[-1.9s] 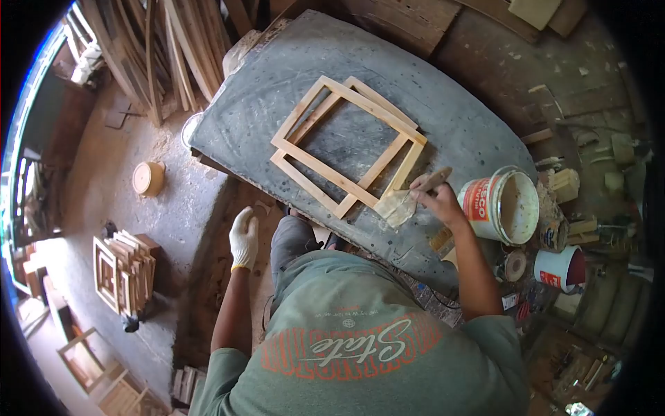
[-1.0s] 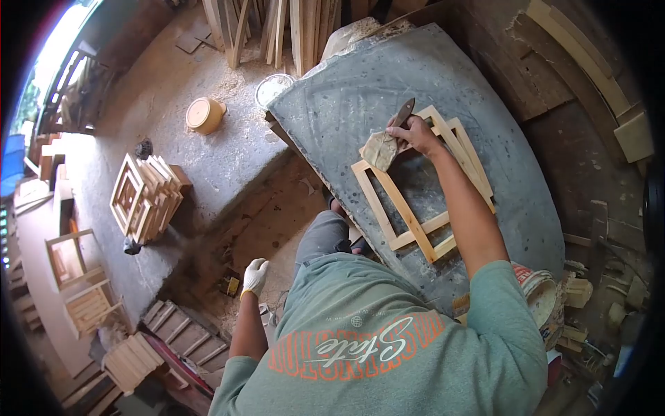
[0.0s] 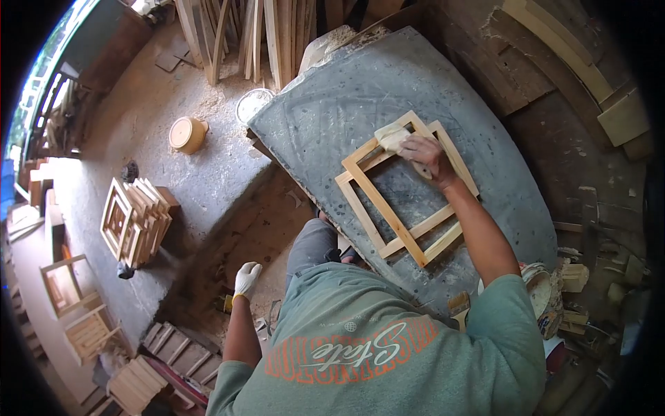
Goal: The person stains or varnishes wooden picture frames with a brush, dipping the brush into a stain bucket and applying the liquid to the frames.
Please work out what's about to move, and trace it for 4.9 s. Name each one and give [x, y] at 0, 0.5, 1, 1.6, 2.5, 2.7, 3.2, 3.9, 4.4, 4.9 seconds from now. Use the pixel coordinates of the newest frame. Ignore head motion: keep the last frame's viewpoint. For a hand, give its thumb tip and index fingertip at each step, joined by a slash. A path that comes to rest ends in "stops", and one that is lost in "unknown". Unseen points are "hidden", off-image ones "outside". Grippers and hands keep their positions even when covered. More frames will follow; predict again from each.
wide paintbrush with pale cloth-covered head: [403, 148] [447, 121] [411, 147] [445, 116] [429, 156] [443, 171] [468, 211] [463, 250] [450, 265] [367, 137]
left hand: [258, 266]/[257, 264] [260, 267]/[258, 266] [263, 263]/[261, 262] [262, 261]/[261, 260] [261, 251]/[260, 250] [267, 251]/[266, 249] [266, 255]/[264, 253] [268, 262]/[267, 260] [274, 267]/[273, 265] [249, 274]/[249, 274]
right hand: [411, 161]/[402, 153] [448, 125]/[445, 114] [416, 146]/[417, 144] [448, 110]/[447, 112] [420, 163]/[421, 159] [434, 179]/[433, 176] [459, 221]/[461, 211] [455, 265]/[456, 254] [453, 262]/[451, 254] [367, 130]/[367, 129]

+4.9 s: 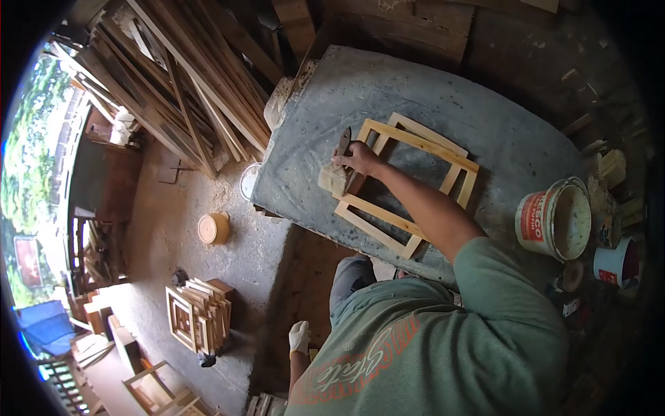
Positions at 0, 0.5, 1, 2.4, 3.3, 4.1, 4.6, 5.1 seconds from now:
wide paintbrush with pale cloth-covered head: [338, 165] [459, 145] [598, 226] [337, 242] [487, 315] [571, 210] [597, 220] [476, 219]
rectangular wooden picture frame: [408, 178] [408, 178] [407, 181] [177, 343] [185, 321] stops
left hand: [306, 322]/[307, 321] [349, 242]/[347, 232] [409, 234]/[410, 225] [161, 326]/[164, 330] [244, 281]/[234, 271] [321, 272]/[319, 271] [321, 281]/[319, 279] [311, 290]/[308, 288]
right hand: [334, 160]/[335, 158] [462, 136]/[464, 136] [611, 227]/[609, 222] [334, 241]/[350, 227] [499, 337]/[515, 321] [567, 212]/[569, 204] [597, 227]/[599, 223] [487, 221]/[487, 218]

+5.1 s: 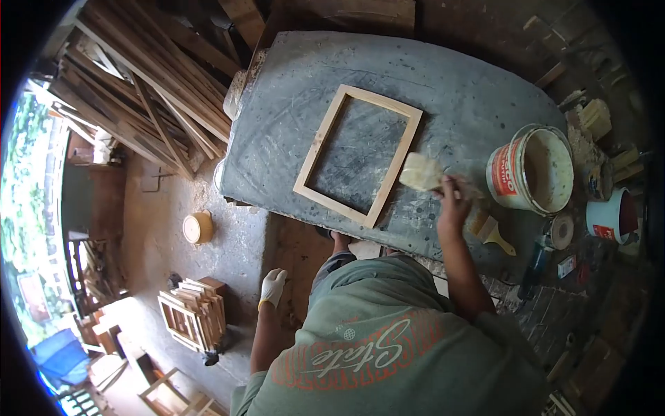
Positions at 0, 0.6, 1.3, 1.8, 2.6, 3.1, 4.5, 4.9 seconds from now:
wide paintbrush with pale cloth-covered head: [435, 178] [447, 105] [392, 226] [414, 192] [379, 204] [302, 172] [313, 176] [332, 199]
left hand: [284, 272]/[283, 271] [273, 288]/[273, 287] [291, 283]/[290, 282] [301, 293]/[301, 292] [301, 298]/[300, 297] [299, 305]/[300, 306] [295, 282]/[295, 283] [298, 280]/[297, 279]
right hand: [447, 178]/[448, 176] [454, 100]/[453, 100] [401, 244]/[392, 241] [419, 192]/[418, 186] [378, 198]/[379, 194] [296, 166]/[298, 165] [325, 185]/[316, 185] [343, 205]/[338, 210]

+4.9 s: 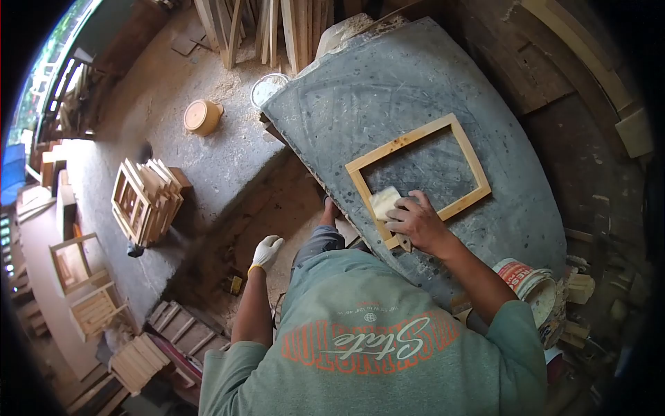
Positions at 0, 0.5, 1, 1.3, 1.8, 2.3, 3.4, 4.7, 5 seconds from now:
wide paintbrush with pale cloth-covered head: [392, 213] [408, 161] [386, 175] [457, 135] [465, 139] [489, 194] [417, 245] [442, 152] [444, 147]
left hand: [281, 241]/[278, 239] [274, 245]/[272, 245] [270, 245]/[268, 243] [267, 243]/[264, 242] [258, 249]/[256, 248] [269, 252]/[268, 250] [262, 254]/[262, 252] [257, 263]/[256, 262] [256, 258]/[255, 257]
right hand: [399, 227]/[389, 226] [416, 180]/[406, 172] [397, 191]/[389, 187] [463, 149]/[455, 142] [467, 156]/[462, 145] [488, 210]/[486, 199] [422, 244]/[421, 237] [448, 155]/[450, 152] [449, 150]/[449, 148]

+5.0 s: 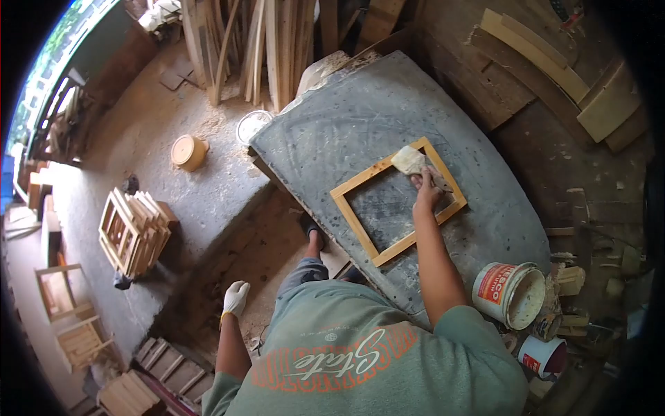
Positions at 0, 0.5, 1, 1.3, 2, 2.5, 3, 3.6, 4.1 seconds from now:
wide paintbrush with pale cloth-covered head: [419, 166] [364, 206] [431, 292] [442, 283] [364, 196] [392, 252] [461, 291] [463, 280] [476, 291]
rectangular wooden picture frame: [399, 201] [399, 201] [399, 201] [399, 201] [399, 201] [399, 201] [401, 199] [409, 181] [375, 130]
left hand: [248, 287]/[246, 286] [259, 281]/[257, 280] [376, 247]/[378, 238] [390, 247]/[389, 241] [257, 314]/[258, 317] [276, 261]/[274, 255] [420, 249]/[427, 219] [433, 207]/[436, 182] [407, 131]/[391, 122]
right hand: [424, 169]/[424, 167] [367, 204]/[368, 201] [436, 292]/[438, 288] [449, 286]/[450, 282] [366, 189]/[368, 188] [397, 249]/[399, 248] [467, 293]/[468, 291] [470, 281]/[470, 279] [481, 295]/[482, 292]

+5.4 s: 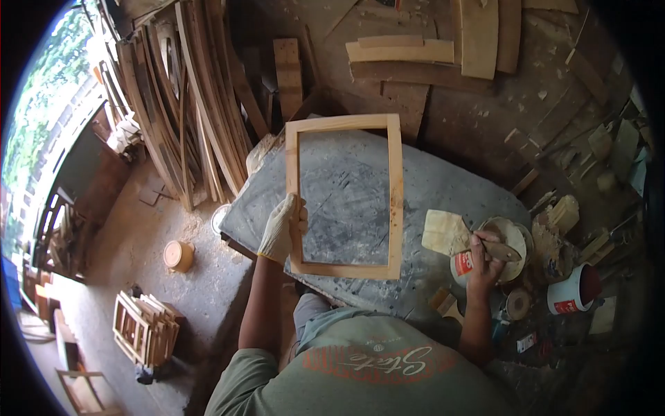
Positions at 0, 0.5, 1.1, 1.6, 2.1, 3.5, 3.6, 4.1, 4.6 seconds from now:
wide paintbrush with pale cloth-covered head: [467, 238] [396, 278] [397, 204] [381, 207] [378, 285] [365, 279] [359, 275] [308, 265] [291, 254]
rectangular wooden picture frame: [344, 197] [338, 244] stops
left hand: [290, 195]/[303, 204] [305, 230]/[308, 240] [305, 228]/[309, 239] [305, 228]/[308, 239] [314, 235]/[306, 240] [269, 273]/[264, 269] [258, 294]/[254, 291] [272, 354]/[270, 357] [266, 339]/[267, 342]
right hand: [475, 240]/[475, 236] [401, 273]/[401, 272] [401, 198]/[400, 200] [385, 213]/[381, 206] [382, 292]/[379, 286] [365, 274]/[367, 272] [356, 271]/[358, 269] [305, 262]/[306, 260] [290, 249]/[291, 247]

